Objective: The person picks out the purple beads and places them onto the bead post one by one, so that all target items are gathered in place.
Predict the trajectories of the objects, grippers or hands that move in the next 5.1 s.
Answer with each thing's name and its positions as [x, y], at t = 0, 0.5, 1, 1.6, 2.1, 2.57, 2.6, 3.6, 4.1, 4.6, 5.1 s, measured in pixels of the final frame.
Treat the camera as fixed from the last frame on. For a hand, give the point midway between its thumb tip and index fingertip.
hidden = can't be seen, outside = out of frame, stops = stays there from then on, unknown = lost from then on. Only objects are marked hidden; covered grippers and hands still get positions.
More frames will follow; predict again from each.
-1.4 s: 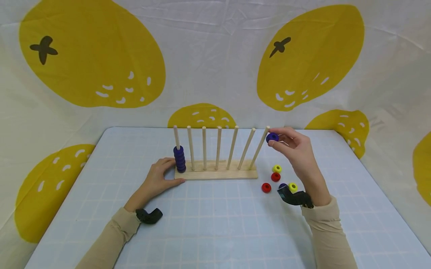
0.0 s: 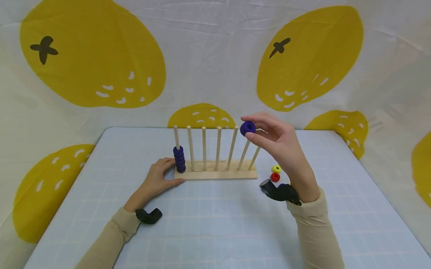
purple bead: [248, 129] [225, 113] [208, 106] [191, 99] [179, 112] [176, 125] [176, 126] [178, 145] stops
right hand: [246, 128] [224, 113] [208, 105] [189, 99] [176, 112] [173, 125] [173, 125] [173, 125] [186, 115] [209, 121] [236, 135]

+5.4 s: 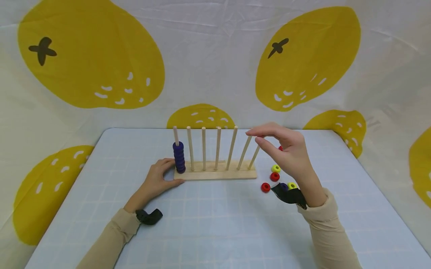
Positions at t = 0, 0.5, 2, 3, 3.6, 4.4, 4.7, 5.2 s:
purple bead: [284, 187] [284, 187] [284, 187] [283, 186] [282, 183] [280, 174] [279, 171] [277, 168]
right hand: [254, 139] [282, 145] [285, 186] [281, 191] [280, 187] [278, 178] [277, 175] [276, 172]

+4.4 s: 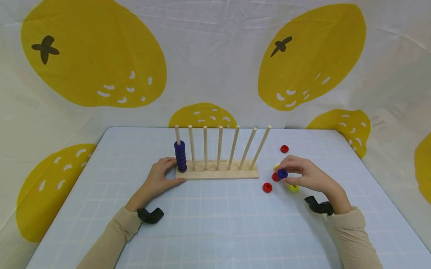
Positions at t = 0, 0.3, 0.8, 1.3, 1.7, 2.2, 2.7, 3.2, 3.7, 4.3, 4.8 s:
purple bead: [282, 174] [281, 172] [279, 169] [279, 166] [278, 163] [276, 160] [274, 154] [268, 143] [258, 131] [234, 118] [211, 114]
right hand: [280, 178] [279, 175] [278, 172] [279, 169] [278, 165] [276, 161] [273, 155] [267, 144] [256, 131] [231, 117] [208, 113]

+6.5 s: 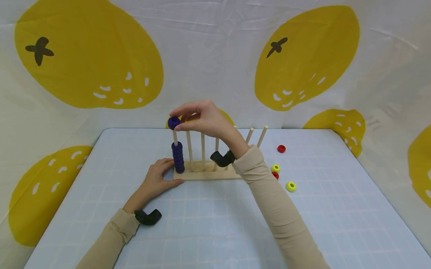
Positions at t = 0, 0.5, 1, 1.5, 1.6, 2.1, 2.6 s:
purple bead: [174, 123] [174, 131] [175, 135] [176, 141] stops
right hand: [171, 122] [170, 129] [172, 133] [172, 131] [172, 131] [172, 120] [185, 115]

